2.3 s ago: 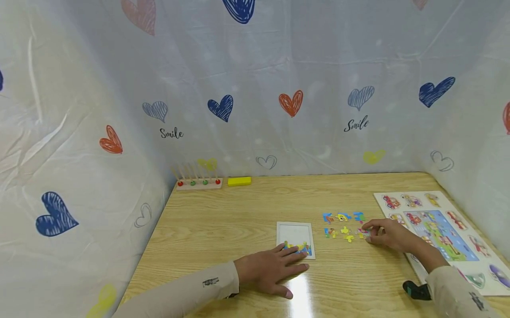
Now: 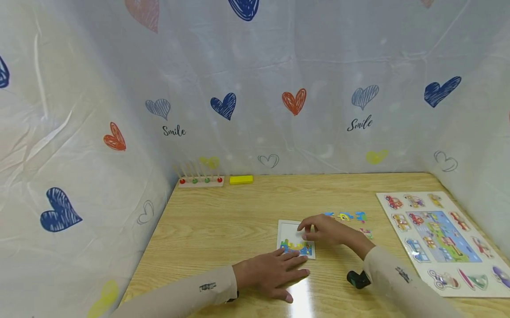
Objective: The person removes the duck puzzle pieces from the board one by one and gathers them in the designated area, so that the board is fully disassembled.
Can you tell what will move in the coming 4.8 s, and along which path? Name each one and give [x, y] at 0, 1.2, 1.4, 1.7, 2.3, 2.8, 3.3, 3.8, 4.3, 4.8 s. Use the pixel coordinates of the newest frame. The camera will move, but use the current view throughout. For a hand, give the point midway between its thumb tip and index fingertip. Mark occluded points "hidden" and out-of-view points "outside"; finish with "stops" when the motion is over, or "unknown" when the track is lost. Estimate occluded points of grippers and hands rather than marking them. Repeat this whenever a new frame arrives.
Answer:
blue and green corner puzzle piece: [284, 246] [285, 246] [284, 246] [284, 246] [284, 243] [293, 229] [315, 225] [331, 233] [335, 247] [335, 249]
right hand: [299, 235] [285, 245] [285, 245] [287, 245] [285, 241] [294, 232] [315, 227] [329, 234] [332, 245] [334, 247]

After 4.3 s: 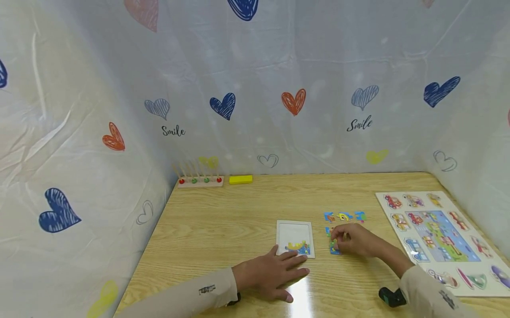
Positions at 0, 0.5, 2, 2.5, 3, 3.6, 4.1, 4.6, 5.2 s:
right hand: [331, 245] [333, 247] [331, 244] [324, 246] [318, 246] [311, 243] [301, 242] [298, 246] [298, 246]

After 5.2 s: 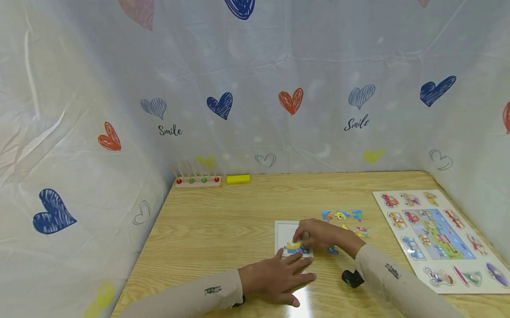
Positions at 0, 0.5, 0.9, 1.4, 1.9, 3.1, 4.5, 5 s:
yellow and blue edge puzzle piece: [293, 247] [293, 247] [293, 247] [292, 247] [293, 246] [310, 232] [340, 241] [348, 245]
right hand: [296, 246] [295, 247] [296, 247] [292, 246] [290, 246] [303, 229] [335, 239] [347, 242]

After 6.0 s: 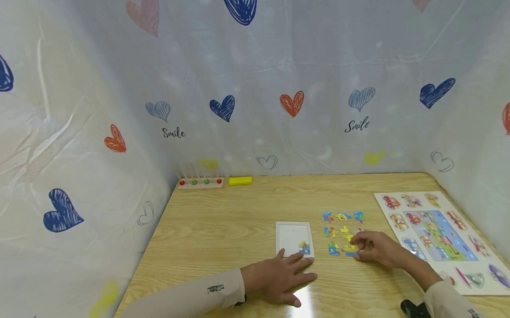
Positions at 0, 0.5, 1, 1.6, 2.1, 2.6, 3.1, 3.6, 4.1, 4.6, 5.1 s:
left hand: [309, 291] [309, 291] [299, 280] unknown
right hand: [350, 251] [350, 249] [340, 243] [314, 244] [304, 247] [303, 251] [303, 249] [301, 247] [302, 242] [304, 236] [305, 241]

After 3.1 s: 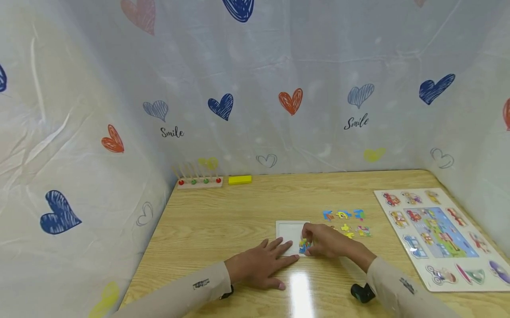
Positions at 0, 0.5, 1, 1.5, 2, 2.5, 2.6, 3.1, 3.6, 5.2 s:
blue, yellow and orange corner puzzle piece: [304, 246] [302, 246] [304, 242] [306, 240] [306, 242] [306, 243] [307, 243] [311, 243] [320, 242] [371, 248]
right hand: [303, 248] [301, 246] [302, 241] [304, 235] [306, 239] [306, 240] [306, 241] [310, 240] [319, 241] [369, 246]

